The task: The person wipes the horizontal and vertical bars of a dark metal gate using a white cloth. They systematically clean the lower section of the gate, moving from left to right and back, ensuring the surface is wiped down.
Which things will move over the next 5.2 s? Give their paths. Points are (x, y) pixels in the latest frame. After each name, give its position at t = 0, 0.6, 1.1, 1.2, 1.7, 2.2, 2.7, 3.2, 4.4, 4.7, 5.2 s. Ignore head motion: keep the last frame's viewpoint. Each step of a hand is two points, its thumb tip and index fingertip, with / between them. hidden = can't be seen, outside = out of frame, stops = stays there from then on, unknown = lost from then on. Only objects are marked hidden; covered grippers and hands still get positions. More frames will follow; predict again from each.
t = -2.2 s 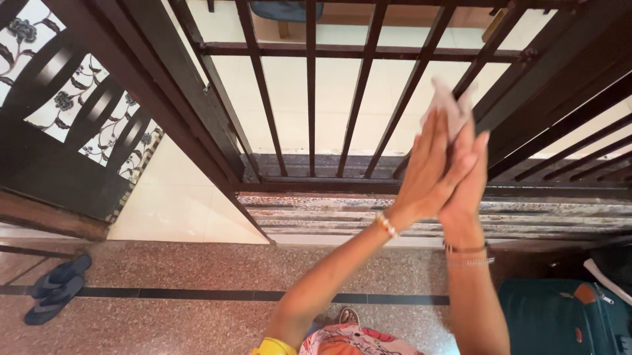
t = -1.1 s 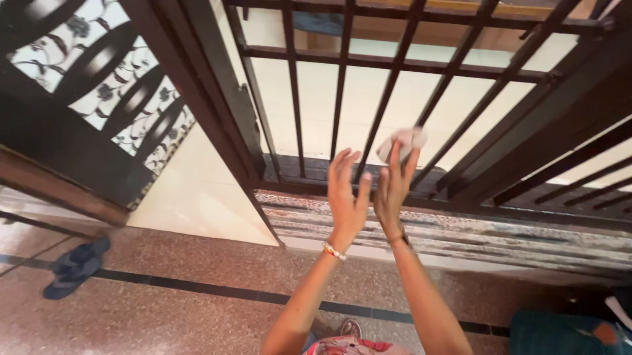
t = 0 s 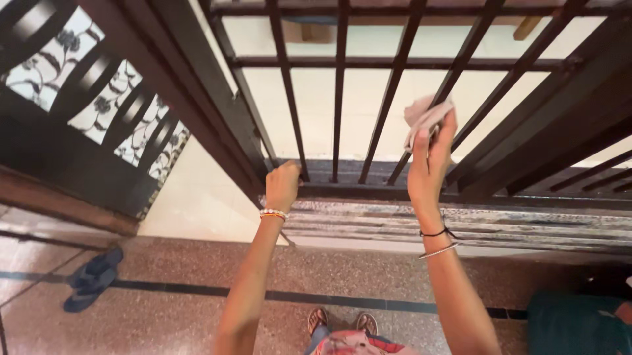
white cloth: (426, 118) (428, 158) (365, 162) (360, 176) (382, 123) (391, 158) (341, 162) (297, 90) (341, 173) (338, 92) (358, 175)
left hand: (296, 178)/(296, 175) (298, 173)/(299, 169) (297, 171)/(301, 168) (297, 172)/(302, 168) (306, 171)/(308, 172) (307, 176)/(310, 172) (306, 175)/(307, 175) (301, 198)/(304, 178) (301, 193)/(304, 172) (300, 190)/(301, 170) (306, 182)/(301, 167)
right hand: (425, 131)/(444, 107) (419, 164)/(440, 153) (360, 162)/(378, 149) (358, 172)/(369, 162) (380, 123)/(392, 108) (383, 165)/(394, 149) (342, 159)/(349, 154) (296, 99)/(315, 78) (340, 178)/(342, 169) (337, 104)/(347, 90) (356, 180)/(348, 179)

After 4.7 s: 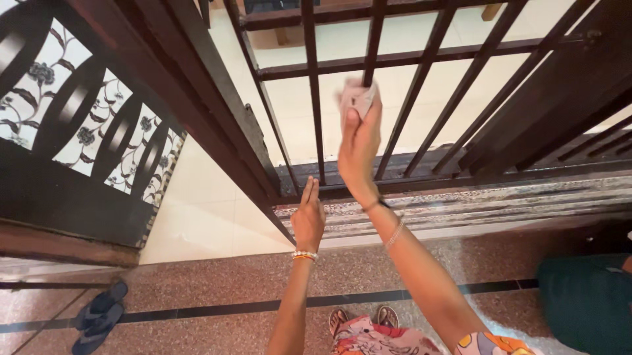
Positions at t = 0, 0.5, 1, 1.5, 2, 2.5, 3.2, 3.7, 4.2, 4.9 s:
white cloth: (357, 98) (377, 178) (377, 131) (455, 164) (412, 141) (523, 108) (541, 159) (516, 103) (500, 167) (438, 160)
left hand: (316, 200)/(314, 179) (322, 191)/(314, 176) (315, 162)/(326, 163) (314, 159)/(324, 165) stops
right hand: (358, 110)/(364, 94) (377, 183)/(367, 182) (380, 130)/(380, 126) (442, 176)/(439, 164) (414, 145)/(414, 142) (494, 125)/(510, 113) (531, 163)/(545, 150) (507, 112)/(543, 101) (487, 177)/(507, 165) (441, 164)/(448, 154)

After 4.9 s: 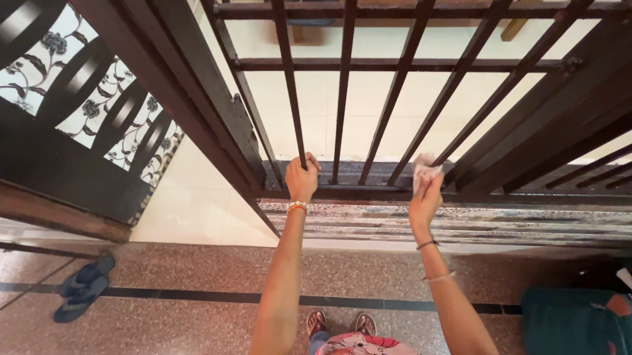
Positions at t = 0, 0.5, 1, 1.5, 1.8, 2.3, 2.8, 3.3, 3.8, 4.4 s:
white cloth: (426, 169) (482, 100) (444, 182) (413, 141) (398, 167) (402, 161) (390, 111) (368, 173) (381, 134) (347, 127)
right hand: (428, 173)/(437, 164) (477, 107)/(501, 101) (439, 187)/(447, 176) (410, 145)/(420, 136) (401, 165)/(403, 158) (400, 161)/(411, 151) (391, 127)/(397, 112) (369, 175)/(375, 160) (383, 138)/(391, 125) (352, 141)/(367, 117)

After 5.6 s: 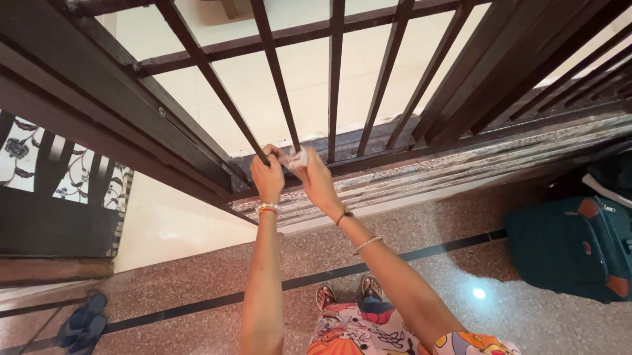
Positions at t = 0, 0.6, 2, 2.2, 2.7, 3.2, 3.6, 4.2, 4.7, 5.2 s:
white cloth: (294, 159) (319, 89) (376, 152) (438, 114) (392, 115) (482, 46) (436, 100) (325, 193) (219, 116) (265, 164)
left hand: (270, 156)/(277, 154) (278, 166)/(248, 137) (273, 168)/(271, 146) (273, 167)/(272, 145) (273, 168)/(271, 147) (274, 170)/(273, 150) (274, 170)/(272, 151) (307, 183)/(326, 168) (225, 107)/(194, 104) (265, 154)/(247, 152)
right hand: (298, 161)/(300, 150) (320, 96)/(333, 74) (366, 143)/(372, 137) (429, 126)/(447, 107) (389, 118)/(399, 111) (472, 60)/(510, 38) (428, 107)/(448, 97) (333, 226)/(318, 184) (397, 129)/(415, 101) (389, 119)/(397, 113)

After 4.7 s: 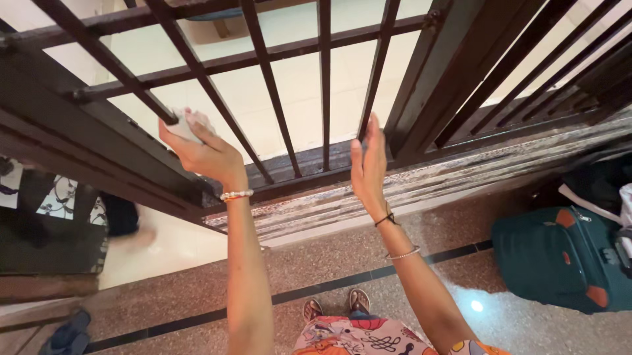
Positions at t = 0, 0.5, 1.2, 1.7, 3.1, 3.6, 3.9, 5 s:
white cloth: (185, 126) (237, 173) (249, 178) (137, 124) (207, 178) (140, 117) (193, 163) (234, 164)
left hand: (189, 118)/(161, 115) (236, 163)/(219, 162) (246, 174)/(231, 168) (144, 113)/(91, 112) (209, 176)/(192, 173) (145, 122)/(102, 122) (197, 163)/(171, 160) (243, 159)/(226, 155)
right hand: (355, 139)/(373, 114) (355, 130)/(362, 125) (357, 134)/(362, 133) (361, 138)/(369, 135) stops

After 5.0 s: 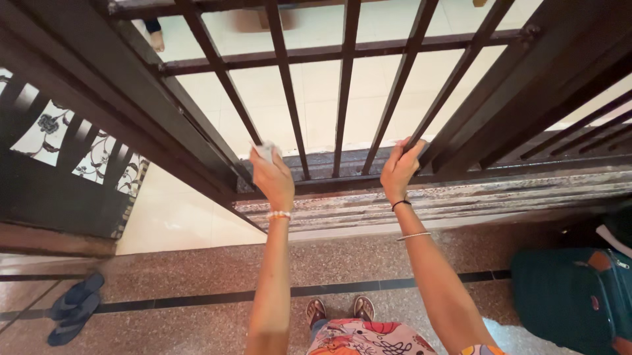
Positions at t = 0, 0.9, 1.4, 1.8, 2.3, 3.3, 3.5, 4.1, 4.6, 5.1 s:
white cloth: (265, 153) (270, 159) (248, 108) (278, 174) (295, 98) (305, 134) (312, 167) (298, 113) (309, 174) (301, 126)
left hand: (274, 149)/(257, 143) (273, 157)/(255, 149) (253, 111)/(224, 99) (277, 171)/(261, 162) (302, 100)/(277, 87) (307, 130)/(299, 117) (311, 165)/(301, 154) (302, 114)/(285, 97) (310, 175)/(297, 162) (304, 127)/(285, 111)
right hand: (401, 142)/(406, 141) (416, 103)/(416, 123) (416, 104)/(416, 123) (416, 106)/(417, 125) stops

